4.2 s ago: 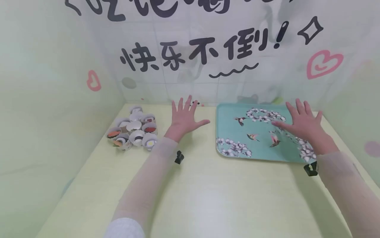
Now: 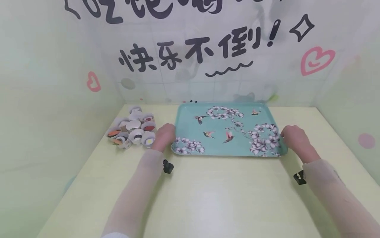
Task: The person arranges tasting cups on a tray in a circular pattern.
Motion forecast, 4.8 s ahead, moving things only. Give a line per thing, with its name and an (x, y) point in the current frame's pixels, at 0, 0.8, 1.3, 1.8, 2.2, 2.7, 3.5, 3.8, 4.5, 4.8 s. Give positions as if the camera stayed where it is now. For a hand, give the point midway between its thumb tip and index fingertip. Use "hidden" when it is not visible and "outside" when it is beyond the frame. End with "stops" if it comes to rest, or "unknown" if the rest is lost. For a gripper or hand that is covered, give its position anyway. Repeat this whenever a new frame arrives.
teal tray with birds and flowers: (227, 129) (219, 130) stops
left hand: (167, 136) (159, 138) (159, 137) (159, 138) (160, 136) (160, 128) (106, 132) (107, 141) (116, 142) (117, 141)
right hand: (280, 138) (268, 144) (262, 142) stops

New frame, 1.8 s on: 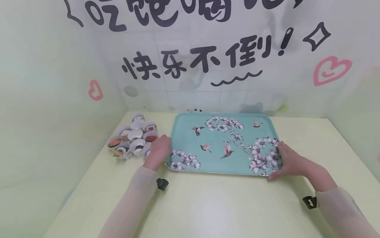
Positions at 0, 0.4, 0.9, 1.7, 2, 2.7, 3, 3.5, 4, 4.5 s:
tasting cup with orange and black sushi: (122, 152) (122, 152) (122, 152) (122, 152) (122, 152) (122, 151) (122, 151) (121, 153) (117, 150) (119, 142)
left hand: (161, 148) (162, 146) (162, 138) (106, 141) (107, 151) (117, 150) (118, 150) (119, 150) (115, 147) (118, 139)

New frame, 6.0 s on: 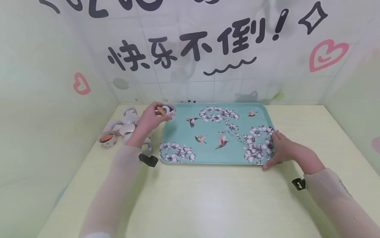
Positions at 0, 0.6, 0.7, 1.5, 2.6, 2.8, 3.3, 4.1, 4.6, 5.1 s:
tasting cup with orange and black sushi: (166, 111) (192, 102) (196, 102) (212, 104) stops
left hand: (162, 110) (189, 102) (193, 101) (209, 103) (203, 106) (201, 107) (200, 107) (190, 116) (177, 125) (157, 133)

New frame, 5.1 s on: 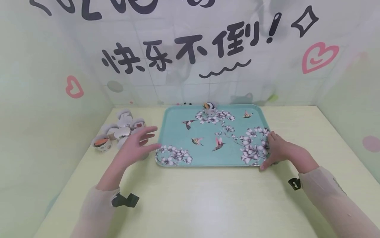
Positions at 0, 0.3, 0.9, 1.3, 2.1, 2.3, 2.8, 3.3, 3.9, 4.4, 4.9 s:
tasting cup with yellow food: (140, 151) (140, 151) (140, 151) (140, 151) (140, 151) (140, 151) (141, 150) (145, 150) (146, 149) (148, 141) (158, 132)
left hand: (153, 136) (141, 139) (127, 148) (125, 152) (128, 155) (129, 155) (132, 154) (137, 152) (138, 149) (140, 141) (151, 133)

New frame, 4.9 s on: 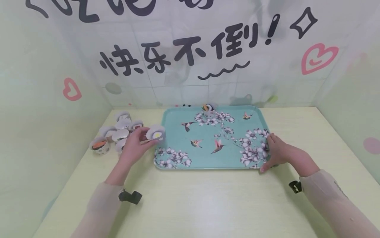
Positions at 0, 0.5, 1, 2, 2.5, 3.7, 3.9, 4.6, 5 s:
tasting cup with yellow food: (156, 134) (174, 124) (196, 115) (221, 116) stops
left hand: (149, 135) (167, 125) (189, 115) (214, 116) (213, 117) (206, 117) (204, 114) (172, 112) (139, 122)

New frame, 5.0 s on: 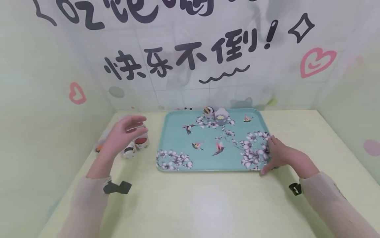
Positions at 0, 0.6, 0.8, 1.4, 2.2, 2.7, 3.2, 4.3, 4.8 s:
left hand: (142, 124) (125, 138) (121, 140) (118, 146) (121, 149) (121, 150) (121, 150) (122, 148) (126, 147)

